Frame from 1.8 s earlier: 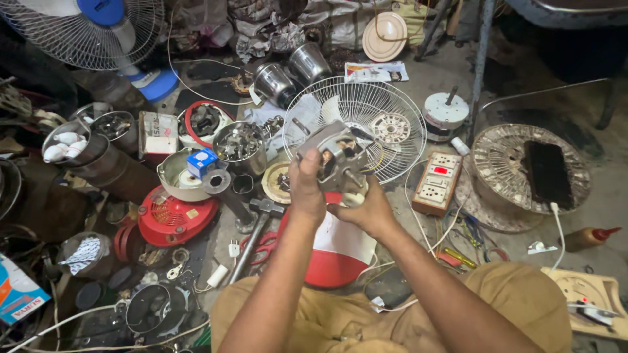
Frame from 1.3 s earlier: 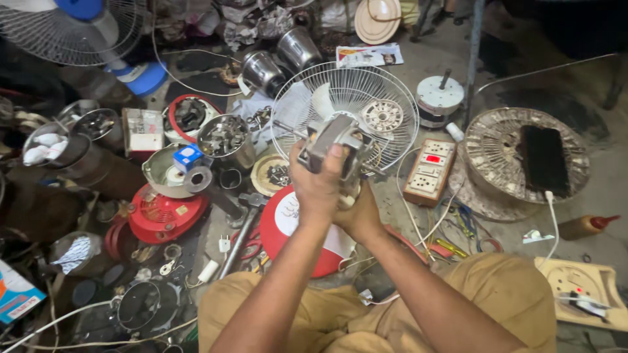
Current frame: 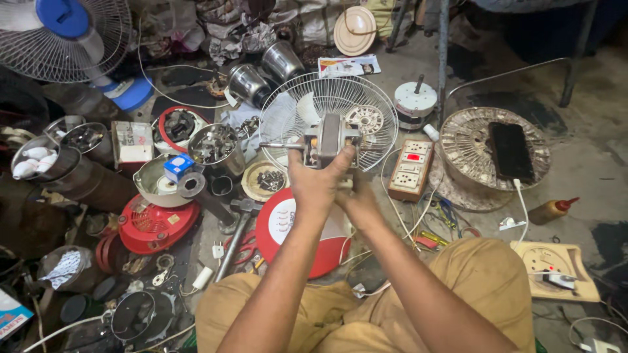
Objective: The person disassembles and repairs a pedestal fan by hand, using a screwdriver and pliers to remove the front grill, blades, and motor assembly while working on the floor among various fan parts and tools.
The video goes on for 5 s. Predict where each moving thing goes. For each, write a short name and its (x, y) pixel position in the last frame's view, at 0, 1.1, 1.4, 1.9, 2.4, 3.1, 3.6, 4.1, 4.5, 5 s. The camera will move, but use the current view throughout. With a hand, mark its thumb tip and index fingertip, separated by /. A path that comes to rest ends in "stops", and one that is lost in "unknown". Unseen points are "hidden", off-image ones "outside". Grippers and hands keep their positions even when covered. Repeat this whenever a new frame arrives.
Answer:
grey metal fan motor: (331, 140) (350, 141) (333, 133) (336, 130) (388, 131) (360, 133) (364, 134) (364, 133) (363, 139) (324, 147)
red and white fan stand: (302, 231) (316, 235) (316, 227) (317, 226) (323, 228) (314, 230) (310, 233) stops
left hand: (351, 148)/(318, 137) (360, 175)/(327, 109) (349, 161)/(300, 106) (354, 157)/(304, 104) (379, 166)/(368, 105) (362, 172)/(342, 99) (365, 173)/(348, 106) (365, 173)/(344, 106) (364, 180)/(347, 113) (333, 190)/(319, 112)
right hand: (331, 188)/(346, 169) (331, 189)/(336, 176) (344, 184)/(356, 174) (343, 190)/(358, 168) (328, 187)/(345, 166) (340, 186)/(352, 188) (360, 185)/(347, 207) (358, 182)/(340, 203) (354, 182)/(342, 201) (407, 206)/(406, 209)

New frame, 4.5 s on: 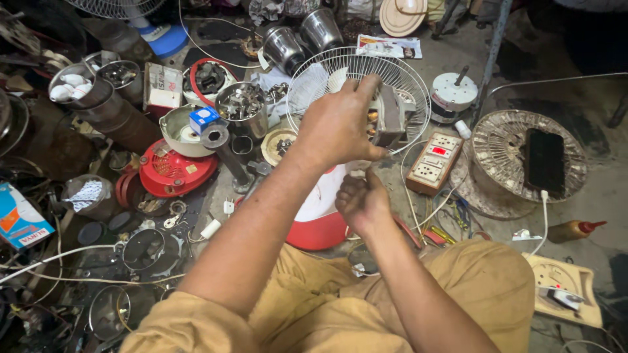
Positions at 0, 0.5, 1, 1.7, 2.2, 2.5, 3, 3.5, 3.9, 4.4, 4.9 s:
grey metal fan motor: (387, 115) (344, 116) (297, 93) (304, 86) (303, 87) (286, 91) (287, 89) (293, 89) (310, 82) (320, 83) hidden
left hand: (380, 159)/(375, 84) (346, 162)/(346, 77) (294, 136)/(291, 59) (295, 128)/(294, 47) (279, 116)/(298, 47) (270, 103)/(301, 55) (268, 104)/(302, 57) (268, 107)/(302, 58) (290, 106)/(300, 51) (307, 110)/(299, 54) unknown
right hand: (370, 163)/(354, 180) (420, 197)/(419, 201) (356, 282)/(352, 272) (366, 200)/(371, 194) (338, 111)/(354, 75) (344, 100)/(341, 85) (360, 101)/(353, 105) (359, 123)/(343, 119) (345, 143)/(325, 132) (367, 239)/(370, 229) (356, 257)/(364, 248)

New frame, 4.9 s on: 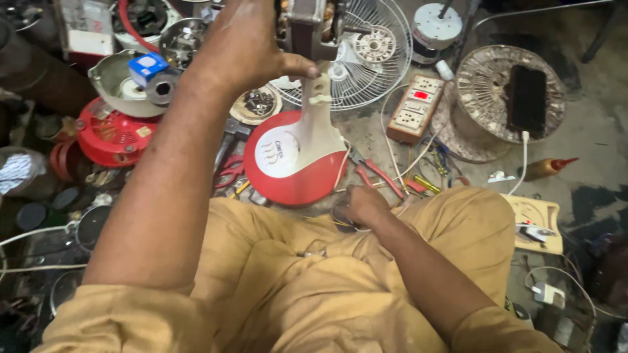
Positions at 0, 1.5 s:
red and white fan stand: (295, 156) (354, 167)
right hand: (342, 210)/(349, 200) (343, 149)/(370, 106)

